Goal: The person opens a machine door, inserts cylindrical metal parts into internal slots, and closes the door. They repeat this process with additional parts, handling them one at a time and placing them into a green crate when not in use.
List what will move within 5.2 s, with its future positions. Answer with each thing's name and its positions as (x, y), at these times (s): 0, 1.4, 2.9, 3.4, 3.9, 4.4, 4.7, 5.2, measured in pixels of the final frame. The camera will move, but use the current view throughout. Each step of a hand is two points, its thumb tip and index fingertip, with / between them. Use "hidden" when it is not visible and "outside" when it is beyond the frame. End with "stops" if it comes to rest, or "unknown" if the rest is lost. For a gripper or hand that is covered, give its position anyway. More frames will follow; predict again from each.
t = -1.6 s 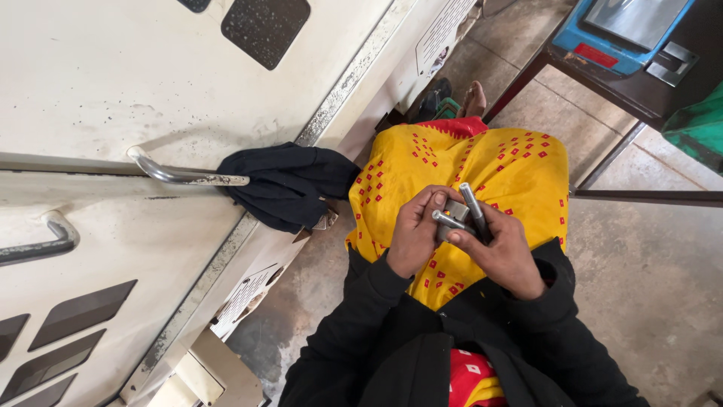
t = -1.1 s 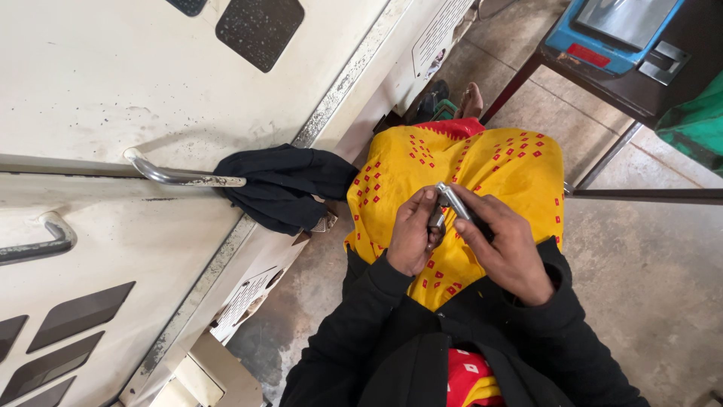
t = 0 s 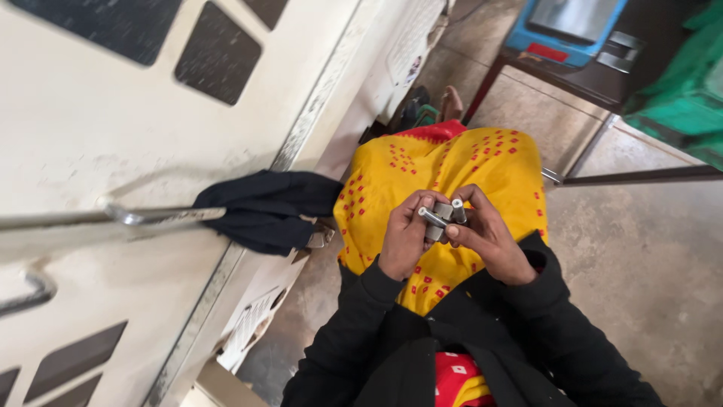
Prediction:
pair of steel rods: (450, 218) (585, 217) (524, 208) (463, 214) (454, 217) (444, 218) (451, 227) (447, 215)
metal gauge plate with keyhole slot: (438, 223) (553, 16) (553, 16) (553, 16) (553, 16) (553, 16) (553, 16) hidden
U-shaped metal snap gauge: (619, 52) (619, 52) (474, 196) (432, 209) (433, 215) (428, 223) (429, 219) (420, 234)
left hand: (428, 198)/(444, 205) (569, 59)/(574, 30) (457, 185)/(475, 178) (425, 192)/(440, 192) (424, 194)/(444, 201) (421, 199)/(439, 203) (421, 198)/(438, 203) (433, 213)/(438, 208)
right hand: (446, 230)/(454, 209) (575, 203)/(579, 200) (498, 210)/(503, 186) (467, 228)/(464, 200) (451, 227)/(454, 208) (440, 231)/(445, 214) (429, 241)/(448, 230) (448, 237)/(434, 192)

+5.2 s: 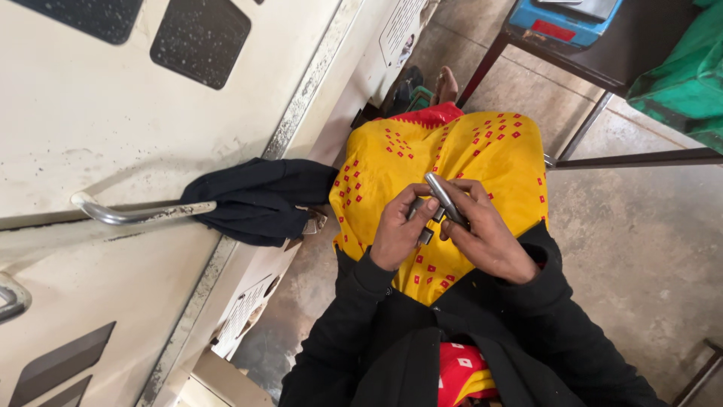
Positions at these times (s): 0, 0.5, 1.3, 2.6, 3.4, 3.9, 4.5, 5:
pair of steel rods: (448, 203) (452, 202) (448, 208) (446, 219) (442, 221) (442, 223) (437, 232) (433, 250)
U-shaped metal snap gauge: (421, 223) (412, 211) (428, 214) (430, 223) (424, 224) (421, 223) (426, 231) (431, 236)
left hand: (434, 200)/(438, 195) (403, 183)/(420, 187) (419, 191)/(439, 197) (423, 197)/(446, 198) (418, 198)/(440, 205) (412, 192)/(433, 203) (423, 199)/(440, 213) (429, 207)/(435, 221)
right hand: (448, 225)/(435, 180) (448, 217)/(445, 194) (444, 220)/(445, 204) (442, 231)/(441, 225) (442, 234)/(437, 230) (441, 236)/(435, 226) (439, 241)/(437, 233) (413, 263)/(429, 242)

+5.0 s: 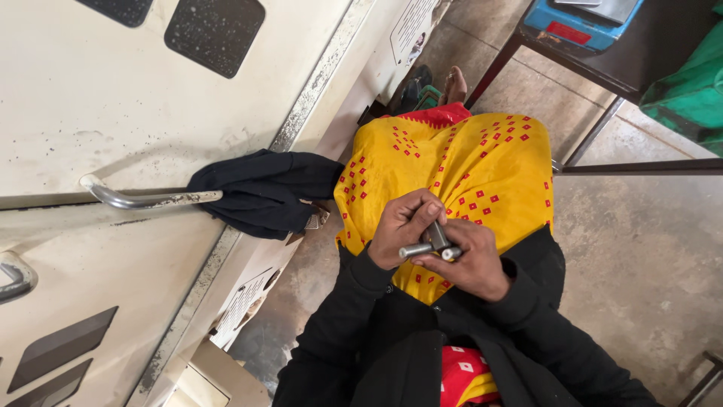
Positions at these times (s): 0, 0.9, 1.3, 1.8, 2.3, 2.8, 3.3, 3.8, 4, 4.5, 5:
pair of steel rods: (436, 250) (433, 258) (445, 219) (480, 253) (482, 256) (467, 234) (463, 231) (436, 223) (441, 230) (552, 154) (694, 112)
U-shaped metal snap gauge: (436, 235) (428, 237) (404, 233) (426, 277) (429, 280) (438, 269) (444, 267) (428, 259) (420, 265) (393, 235) (330, 82)
left hand: (434, 206)/(440, 220) (422, 192)/(421, 213) (396, 195)/(416, 193) (439, 246)/(456, 229) (443, 245)/(458, 232) (459, 237)/(450, 223) (462, 241)/(455, 222) (436, 218)/(441, 220) (422, 218)/(438, 215) (397, 207)/(400, 172) (331, 85)/(332, 61)
right hand: (416, 261)/(433, 242) (413, 260)/(444, 256) (440, 230)/(439, 210) (476, 246)/(452, 261) (483, 244)/(454, 260) (471, 222)/(435, 201) (472, 221)/(430, 184) (443, 242)/(421, 226) (452, 248)/(429, 249) (550, 175)/(527, 180) (691, 114)/(669, 113)

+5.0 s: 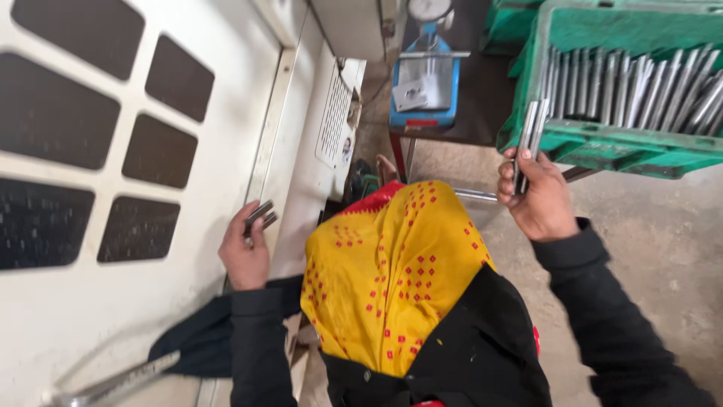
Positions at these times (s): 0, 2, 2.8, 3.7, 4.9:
U-shaped metal snap gauge: (258, 220) (259, 203) (253, 212) (250, 213) (369, 310)
pair of steel rods: hidden hidden hidden (646, 52) (373, 295)
left hand: (259, 222)/(254, 205) (253, 224)/(248, 210) (259, 211)/(253, 197) (262, 208)/(255, 193) (366, 271)/(386, 278)
right hand: (526, 149)/(513, 153) outside (607, 71)/(640, 48) (633, 66)/(640, 62) (384, 337)/(364, 343)

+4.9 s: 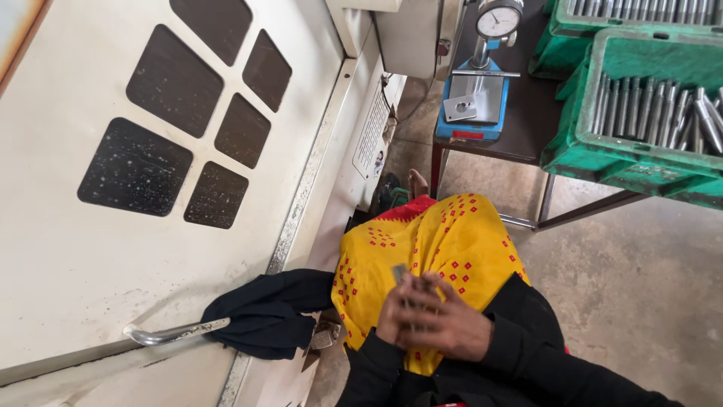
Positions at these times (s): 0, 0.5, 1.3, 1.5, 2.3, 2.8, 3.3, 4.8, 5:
U-shaped metal snap gauge: (413, 303) (426, 293) (509, 152) (517, 143) (495, 155) stops
pair of steel rods: (409, 296) (413, 310) (385, 317) (360, 320) (304, 354) (313, 340) (317, 347) (299, 374) (287, 380)
dark navy cloth: (267, 311) (267, 311) (267, 311) (267, 311) (267, 311) (277, 305) (278, 323) (276, 318) (279, 316)
left hand: (402, 273)/(420, 283) (414, 289)/(422, 297) (374, 295)/(385, 302) (349, 303)/(359, 306) (313, 348)/(314, 346) (323, 335)/(327, 324) (318, 346)/(335, 342) (272, 366)/(295, 371) (262, 375)/(283, 381)
right hand: (419, 337)/(400, 339) (429, 286)/(425, 280) (511, 155)/(517, 144) (512, 163)/(517, 149) (354, 281)/(344, 252) (321, 286)/(322, 278) (345, 314)/(329, 296) (356, 356)/(329, 354) (358, 342)/(334, 338)

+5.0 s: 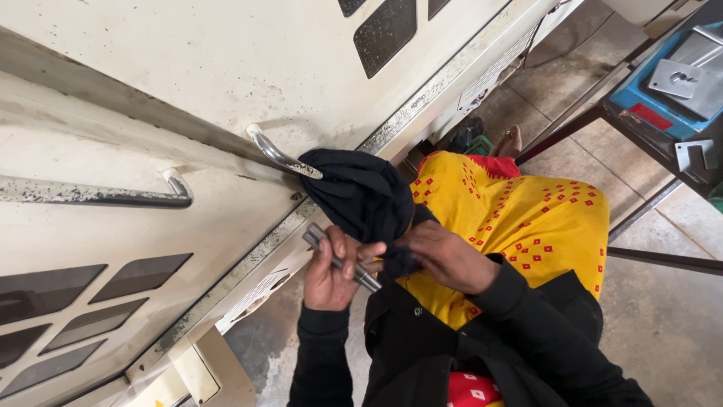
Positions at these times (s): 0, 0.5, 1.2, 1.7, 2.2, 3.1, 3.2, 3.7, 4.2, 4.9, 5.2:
pair of steel rods: (342, 258) (357, 255) (375, 253) (378, 237) (442, 252) (443, 260) (443, 260) (440, 268) (437, 268) (427, 267) (420, 248)
dark navy cloth: (364, 198) (362, 195) (363, 196) (378, 183) stops
left hand: (321, 241)/(338, 256) (333, 226)/(349, 242) (353, 223)/(370, 240) (352, 219)/(363, 213) (421, 231)/(437, 234) (424, 237)/(439, 241) (424, 237)/(439, 241) (427, 239)/(440, 248) (425, 239)/(437, 247) (414, 241)/(429, 243) (423, 263)/(432, 247)
right hand: (414, 260)/(396, 245) (405, 281)/(390, 262) (431, 270)/(409, 256) (416, 278)/(420, 227) (438, 279)/(452, 248) (435, 288)/(450, 255) (435, 287)/(449, 256) (438, 295)/(445, 266) (432, 300)/(441, 267) (461, 275)/(453, 259) (432, 278)/(426, 257)

